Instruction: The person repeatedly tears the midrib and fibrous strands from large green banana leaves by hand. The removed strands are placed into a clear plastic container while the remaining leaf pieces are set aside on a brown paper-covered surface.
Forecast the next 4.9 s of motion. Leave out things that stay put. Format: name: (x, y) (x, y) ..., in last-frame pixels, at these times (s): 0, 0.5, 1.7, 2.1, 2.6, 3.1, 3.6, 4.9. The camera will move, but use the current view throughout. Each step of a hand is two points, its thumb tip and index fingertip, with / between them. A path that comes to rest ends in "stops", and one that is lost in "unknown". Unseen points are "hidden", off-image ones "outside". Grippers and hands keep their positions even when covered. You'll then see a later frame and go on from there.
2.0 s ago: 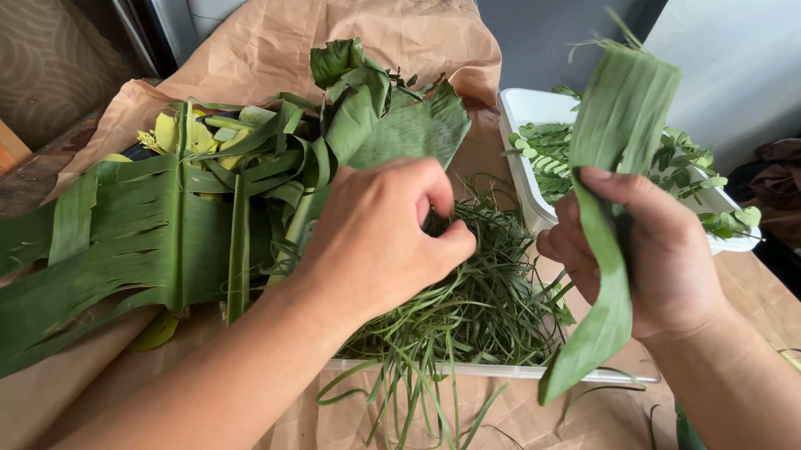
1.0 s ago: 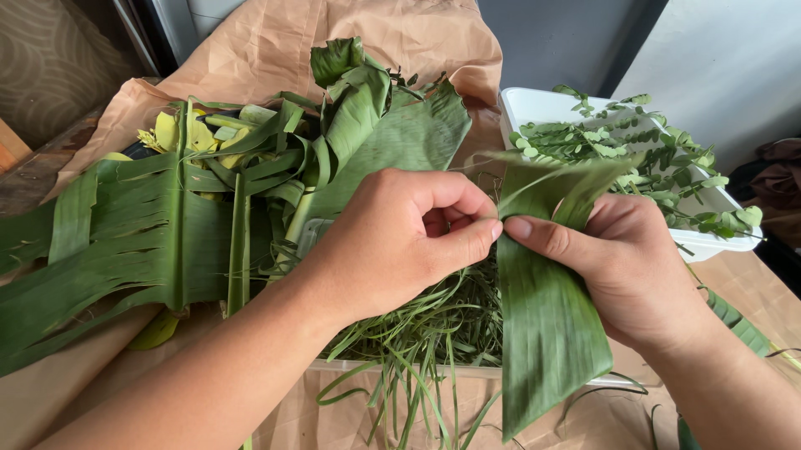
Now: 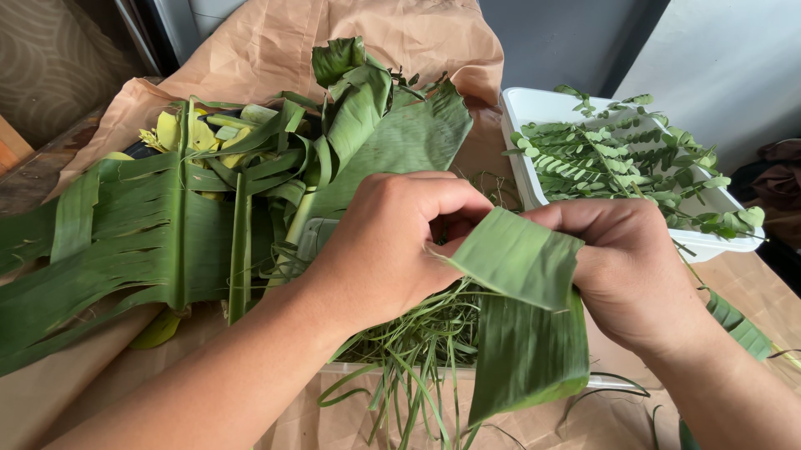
banana leaf piece: (531, 288) (547, 298) (551, 267) (532, 281) (522, 302) (612, 225) (606, 213) (565, 240)
left hand: (487, 249)/(493, 219) (502, 236)/(496, 226) (496, 245)/(488, 249) (489, 245)/(486, 244) (494, 252)/(486, 253) (357, 109)/(356, 127) (392, 146)/(391, 164) (484, 167)/(481, 172)
right hand: (531, 248)/(512, 238) (537, 242)/(513, 245) (537, 228)/(514, 230) (524, 251)/(504, 254) (526, 266)/(511, 274) (640, 180)/(614, 192) (595, 167)/(610, 220) (560, 201)/(534, 219)

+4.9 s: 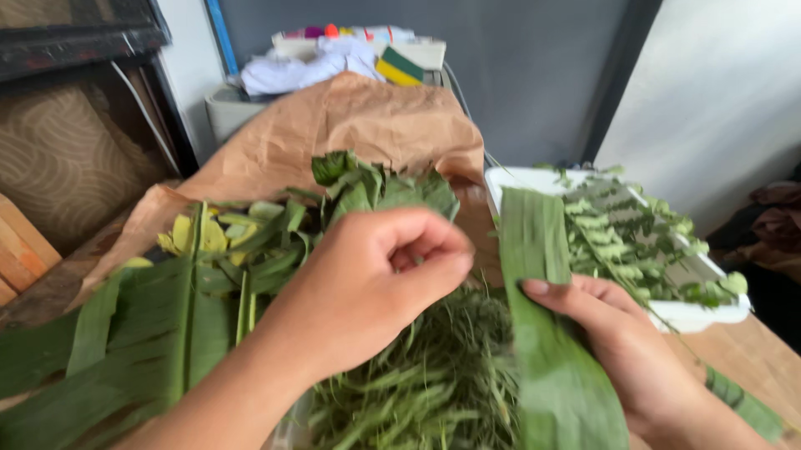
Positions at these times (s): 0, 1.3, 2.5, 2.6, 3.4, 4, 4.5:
banana leaf piece: (548, 319) (530, 340) (552, 330) (559, 307) (588, 271) (578, 307) (546, 316)
thin green leaf strand: hidden hidden (474, 268) (458, 251) (388, 221) hidden hidden
left hand: (459, 267)/(459, 267) (484, 307)/(481, 299) (455, 264)/(462, 261) (416, 233)/(421, 238) (285, 181)/(283, 189) (427, 302)/(416, 305) (465, 269)/(457, 269)
right hand: (539, 282)/(519, 298) (516, 301)/(499, 293) (558, 270)/(533, 264) (580, 266)/(553, 257) (597, 244)/(595, 260) (560, 268)/(547, 290) (531, 294)/(520, 302)

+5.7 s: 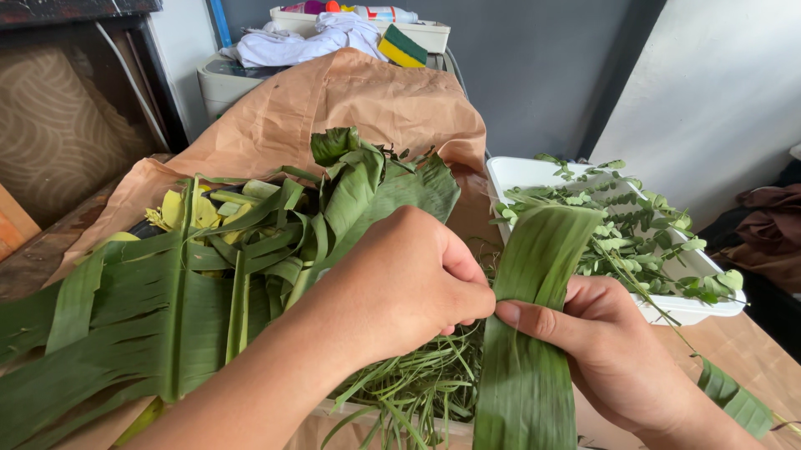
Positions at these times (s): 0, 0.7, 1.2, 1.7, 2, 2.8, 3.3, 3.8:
banana leaf piece: (528, 328) (541, 333) (553, 328) (559, 306) (566, 312) (549, 293) (557, 282) (526, 276)
left hand: (489, 303)/(473, 306) (495, 299)/(481, 311) (424, 232)/(379, 251) unknown
right hand: (520, 311)/(499, 310) (527, 306)/(510, 303) (547, 271)/(529, 271) (538, 270)/(528, 277) (553, 275)/(535, 286) (549, 278)/(532, 263) (563, 253)/(530, 275) (516, 240)/(501, 267)

